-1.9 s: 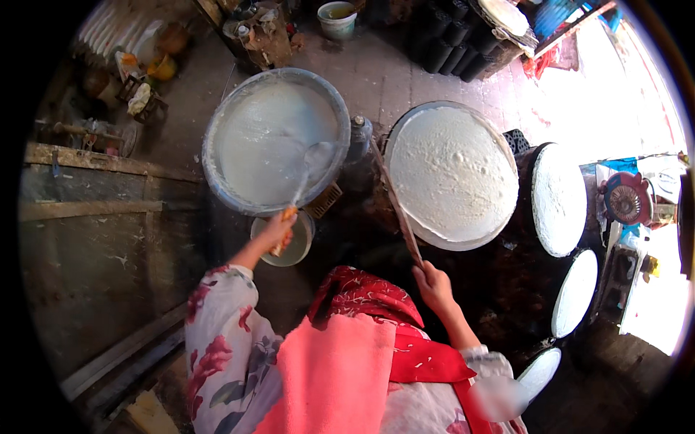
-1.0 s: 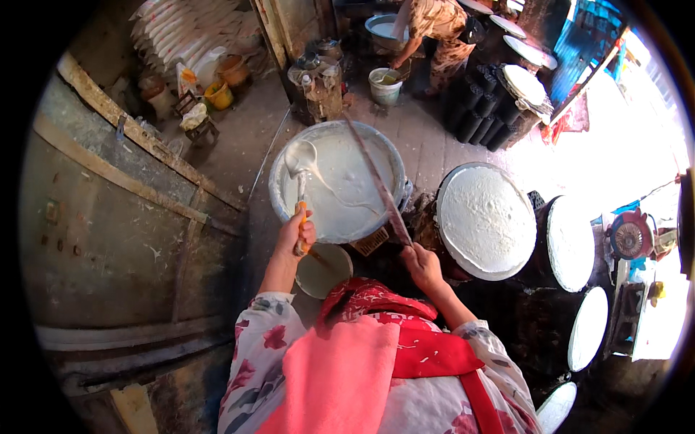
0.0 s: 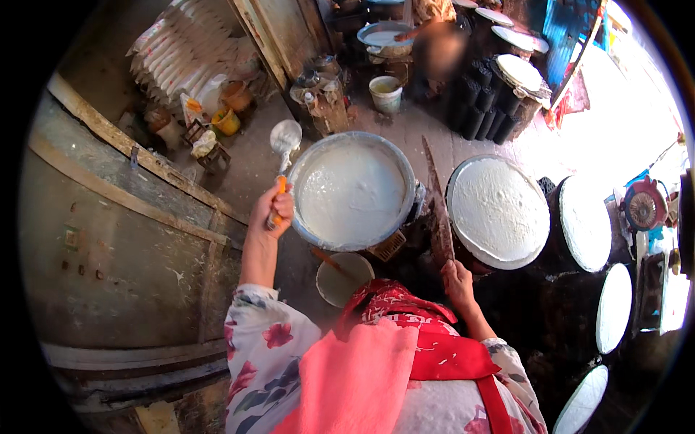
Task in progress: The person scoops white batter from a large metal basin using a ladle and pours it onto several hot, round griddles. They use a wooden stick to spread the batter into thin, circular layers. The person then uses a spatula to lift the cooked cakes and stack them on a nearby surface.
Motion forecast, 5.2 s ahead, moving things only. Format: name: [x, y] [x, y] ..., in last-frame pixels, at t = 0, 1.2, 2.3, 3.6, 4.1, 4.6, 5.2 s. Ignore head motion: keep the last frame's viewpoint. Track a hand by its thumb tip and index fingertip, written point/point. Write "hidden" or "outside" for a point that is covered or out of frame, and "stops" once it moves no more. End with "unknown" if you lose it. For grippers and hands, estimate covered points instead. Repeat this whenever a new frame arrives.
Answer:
metal ladle with orange handle: [282, 171] [606, 371] outside outside outside outside outside
long flat wooden spatula: [440, 206] [550, 409] outside outside outside outside outside
left hand: [278, 182]/[289, 184] [604, 359]/[600, 374] outside outside outside outside [575, 429]/[571, 428]
right hand: [449, 262]/[445, 274] [524, 414]/[517, 415] outside outside outside outside outside

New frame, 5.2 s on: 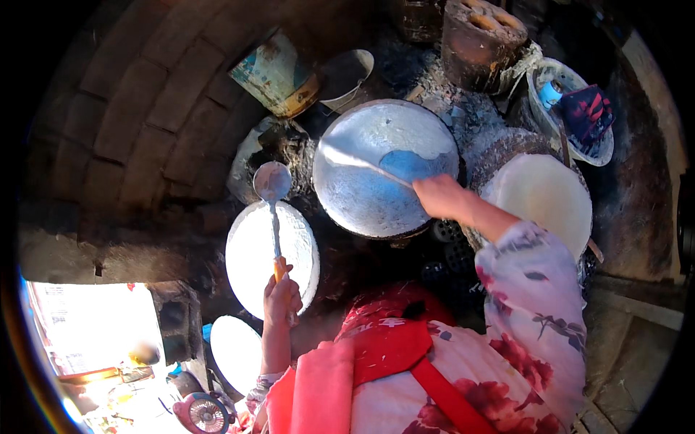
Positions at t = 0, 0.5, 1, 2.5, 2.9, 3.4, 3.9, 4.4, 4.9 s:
metal ladle with orange handle: [276, 237] [282, 247] [332, 248] [300, 247] [308, 247] [311, 253] [327, 248] [323, 234] [318, 228]
long flat wooden spatula: [371, 167] [378, 182] [456, 211] [429, 195] [439, 170] [448, 172] [432, 161] [382, 179] [364, 207]
left hand: [285, 276]/[289, 268] [293, 287]/[295, 279] [328, 301]/[325, 282] [302, 282]/[310, 273] [308, 287]/[314, 277] [312, 290]/[319, 282] [320, 280]/[333, 275] [324, 257]/[331, 255] [319, 249]/[330, 249]
right hand: [427, 197]/[425, 194] [437, 194]/[434, 192] [489, 277]/[496, 278] [454, 248]/[459, 251] [470, 216]/[474, 219] [462, 216]/[466, 219] [452, 207]/[453, 206] [417, 232]/[420, 230] [378, 247]/[384, 248]

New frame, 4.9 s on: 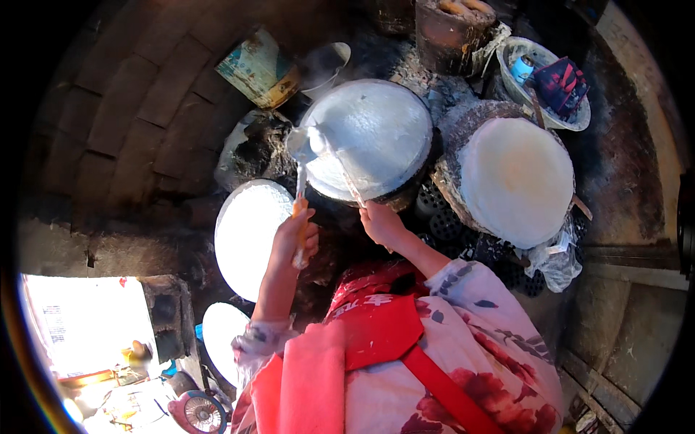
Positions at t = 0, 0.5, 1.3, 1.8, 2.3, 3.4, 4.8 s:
metal ladle with orange handle: [301, 190] [268, 191] [254, 314] [285, 347] [301, 395] outside outside
long flat wooden spatula: [345, 174] [379, 132] [367, 200] [384, 221] [405, 177] outside outside
left hand: [302, 209]/[314, 210] [266, 229]/[283, 216] [258, 345]/[267, 329] [288, 371]/[299, 359] [316, 408]/[320, 398] outside outside
right hand: [361, 211]/[368, 214] [408, 175]/[413, 177] [409, 216]/[416, 211] [428, 244]/[437, 240] [432, 216]/[440, 221] outside outside

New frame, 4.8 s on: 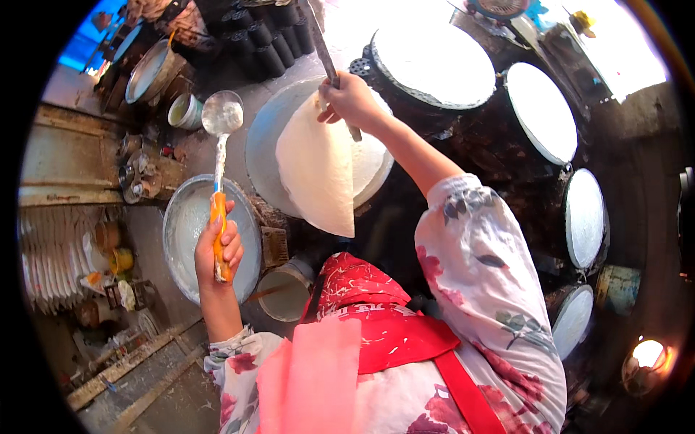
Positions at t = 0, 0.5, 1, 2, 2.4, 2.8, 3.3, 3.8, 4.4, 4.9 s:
metal ladle with orange handle: [219, 179] [193, 183] [198, 194] [249, 212] [280, 181] [295, 144] [328, 131] [312, 119] [318, 163] [331, 167]
long flat wooden spatula: [326, 60] [361, 50] [250, 171] [294, 114] [310, 64] [295, 50] [384, 86] [405, 97] [384, 109] [381, 117]
thin round white pancake: [326, 161] [325, 140] [325, 136] [320, 146] [323, 142] [324, 145] [333, 138] stops
left hand: [215, 217]/[230, 203] [195, 221]/[207, 208] [201, 225]/[211, 213] [249, 254]/[264, 237] [281, 220]/[296, 206] [287, 193]/[308, 178] [328, 178]/[338, 167] [294, 164]/[321, 153] [320, 197]/[334, 190] [338, 196]/[349, 192]
right hand: [322, 86]/[323, 93] [353, 74]/[352, 78] [311, 192]/[310, 181] [350, 165]/[355, 163] [352, 119]/[355, 120] [340, 89]/[340, 90] [412, 139]/[410, 142] [426, 155]/[422, 160] [427, 158]/[425, 155] [429, 155]/[434, 153]

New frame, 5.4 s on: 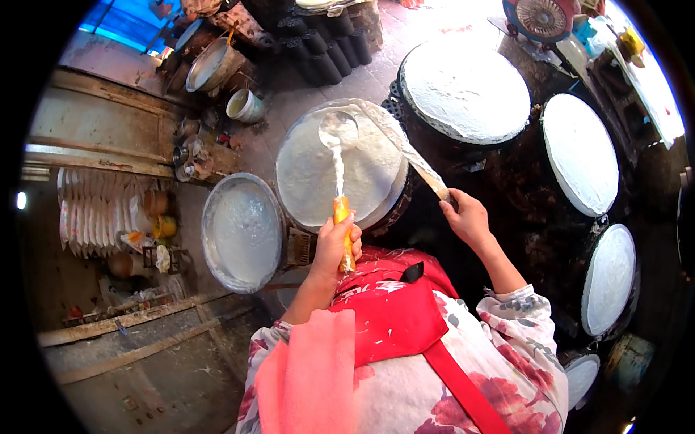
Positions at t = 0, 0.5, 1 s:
metal ladle with orange handle: [340, 187] [330, 192] [325, 200]
long flat wooden spatula: [406, 150] [391, 172] [388, 161]
left hand: [349, 213]/[355, 213] [340, 216]/[348, 215] [332, 221]/[341, 221]
right hand: [443, 204]/[449, 195] [443, 218]/[447, 204] [432, 211]/[439, 202]

